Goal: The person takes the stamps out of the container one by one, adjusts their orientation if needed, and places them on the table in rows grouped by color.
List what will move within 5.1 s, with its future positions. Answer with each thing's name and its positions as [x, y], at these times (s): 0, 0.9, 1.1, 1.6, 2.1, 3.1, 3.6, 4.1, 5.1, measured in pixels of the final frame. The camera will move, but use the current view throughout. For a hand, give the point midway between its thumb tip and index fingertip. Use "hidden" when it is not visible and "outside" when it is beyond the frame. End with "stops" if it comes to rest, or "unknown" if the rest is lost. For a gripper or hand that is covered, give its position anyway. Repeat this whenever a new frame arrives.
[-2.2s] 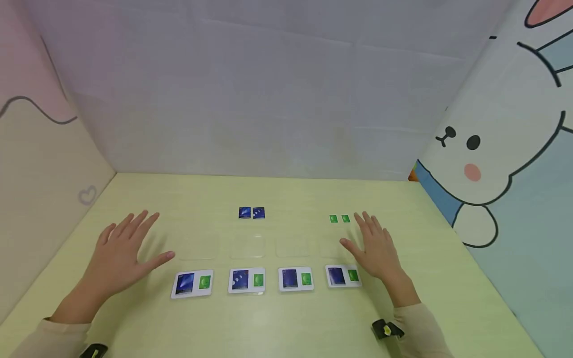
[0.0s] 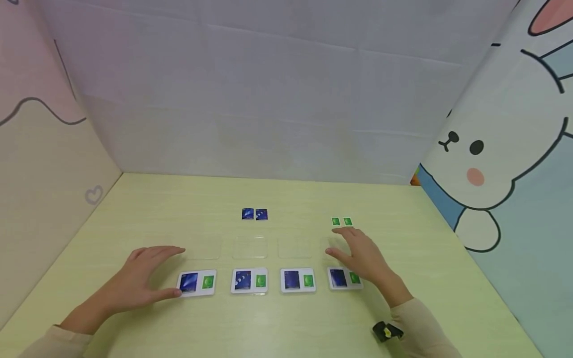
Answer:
left hand: [182, 273] [185, 280] [185, 281] [185, 283] stops
right hand: [328, 241] [309, 254] [304, 256] [288, 260] [272, 262] [251, 268] [238, 272] [224, 273] [202, 280]

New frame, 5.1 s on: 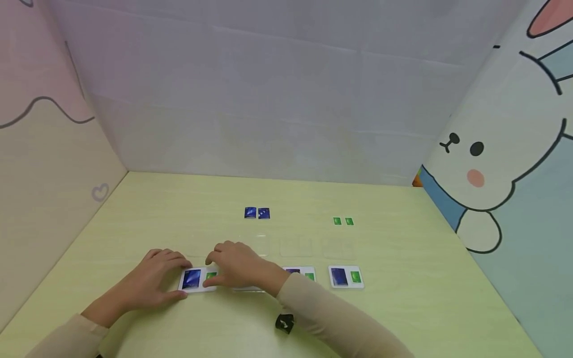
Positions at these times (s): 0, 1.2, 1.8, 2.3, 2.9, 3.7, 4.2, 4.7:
right hand: [204, 276] [192, 278] [190, 279] [191, 277] [194, 270] [196, 270] [197, 268] [201, 265]

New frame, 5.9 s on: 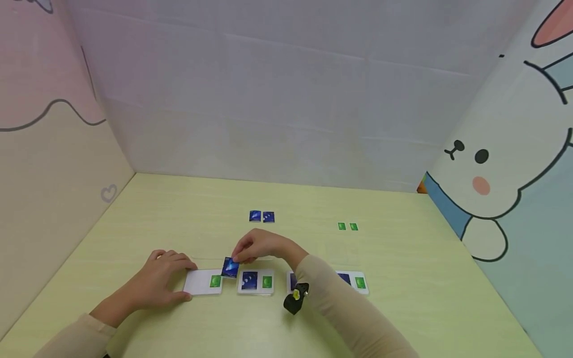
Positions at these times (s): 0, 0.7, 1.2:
blue stamp: [230, 267] [247, 256] [262, 248]
right hand: [233, 261] [248, 250] [262, 241]

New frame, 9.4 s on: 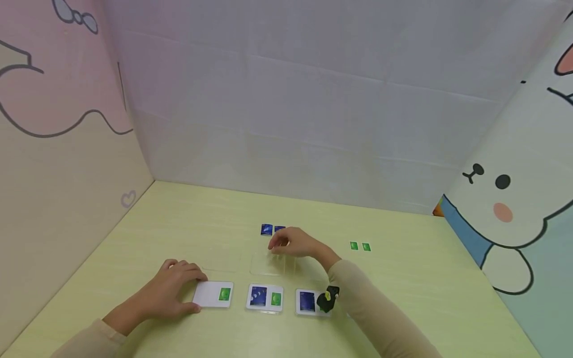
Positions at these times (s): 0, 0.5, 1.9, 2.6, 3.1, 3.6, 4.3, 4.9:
right hand: [269, 251] [264, 259] [246, 278] [234, 288] [226, 290] [222, 293] [222, 290] [224, 286]

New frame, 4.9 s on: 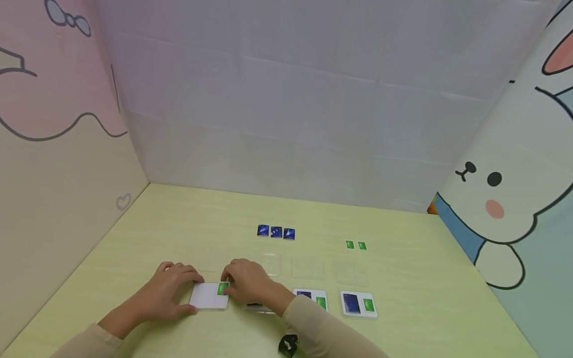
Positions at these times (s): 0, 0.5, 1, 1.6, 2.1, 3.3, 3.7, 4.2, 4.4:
green stamp: [223, 288] [220, 291] [218, 292] [222, 293] [229, 293] [251, 281] [259, 278] [268, 274] [272, 273]
right hand: [222, 287] [220, 287] [218, 289] [223, 287] [229, 285] [251, 274] [259, 273] [269, 268] [273, 267]

